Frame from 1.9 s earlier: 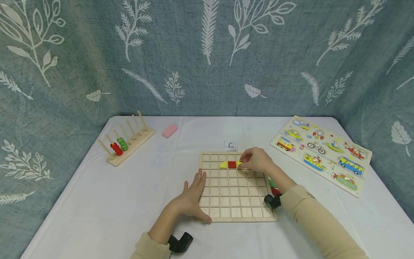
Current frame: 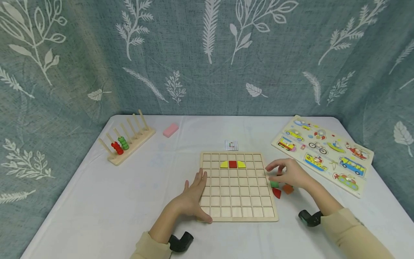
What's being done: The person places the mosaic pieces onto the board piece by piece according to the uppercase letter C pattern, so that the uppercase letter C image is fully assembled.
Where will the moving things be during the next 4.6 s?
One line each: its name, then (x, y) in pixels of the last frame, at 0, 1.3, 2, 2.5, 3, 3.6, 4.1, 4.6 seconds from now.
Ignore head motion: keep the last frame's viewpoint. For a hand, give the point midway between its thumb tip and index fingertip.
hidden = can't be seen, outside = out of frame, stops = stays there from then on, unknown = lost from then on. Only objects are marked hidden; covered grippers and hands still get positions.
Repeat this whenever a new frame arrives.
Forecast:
green square mosaic piece: (274, 184) (274, 184) (274, 184) (275, 183) (272, 181) (262, 179) (253, 176) (245, 173)
right hand: (258, 173) (265, 181) (265, 182) (265, 181) (262, 180) (254, 179) (245, 176) (237, 173)

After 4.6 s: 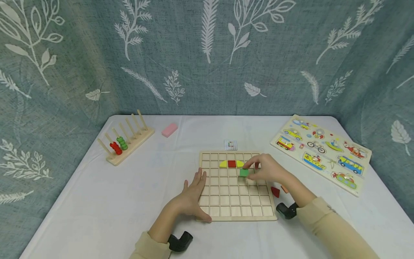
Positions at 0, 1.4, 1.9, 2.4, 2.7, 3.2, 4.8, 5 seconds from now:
green square mosaic piece: (244, 173) (226, 172) stops
right hand: (236, 172) (218, 171) (216, 171) (216, 172) (216, 172) (216, 171) (240, 168) (244, 169)

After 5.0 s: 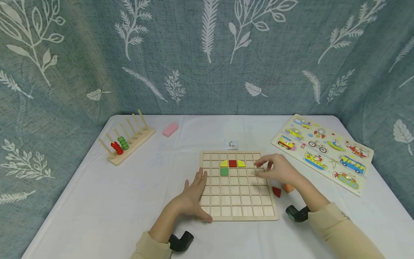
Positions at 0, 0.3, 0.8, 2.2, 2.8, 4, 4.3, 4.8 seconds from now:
green square mosaic piece: (290, 180) (290, 180) (290, 180) (290, 180) (290, 181) (289, 179) (285, 178) (278, 178)
right hand: (245, 169) (252, 170) (262, 173) (280, 178) (279, 180) (278, 178) (276, 177) (268, 177)

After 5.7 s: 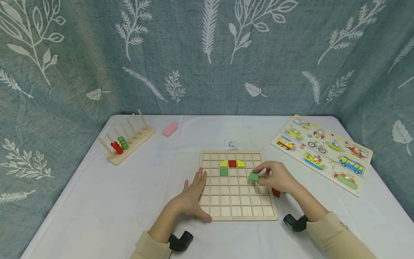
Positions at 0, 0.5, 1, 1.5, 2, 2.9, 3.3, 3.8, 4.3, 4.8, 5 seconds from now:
green square mosaic piece: (254, 176) (242, 176) (233, 175) (226, 177) (224, 179) stops
right hand: (246, 176) (234, 174) (226, 175) (219, 176) (216, 179) (217, 180) (217, 179) (220, 177) (229, 176) (242, 175) (247, 176)

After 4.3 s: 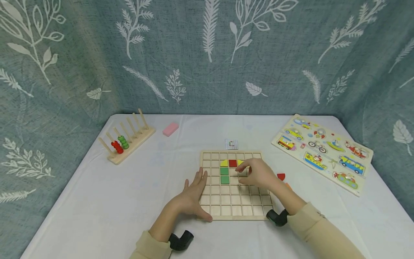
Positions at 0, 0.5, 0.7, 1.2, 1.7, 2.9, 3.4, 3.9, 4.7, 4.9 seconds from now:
right hand: (229, 175) (242, 174) (248, 175) (259, 175) (265, 176) (268, 176) stops

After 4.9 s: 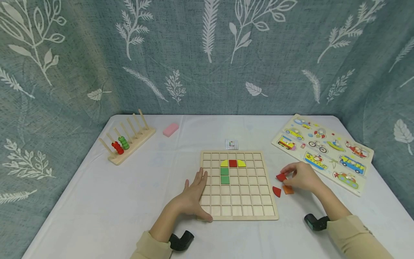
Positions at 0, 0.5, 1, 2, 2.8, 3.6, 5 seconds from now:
red quarter-circle mosaic piece: (281, 177) (276, 176) (267, 180) (246, 187) (231, 188) (226, 188) (226, 189)
right hand: (271, 177) (266, 176) (257, 179) (237, 186) (223, 188) (219, 188) (219, 188)

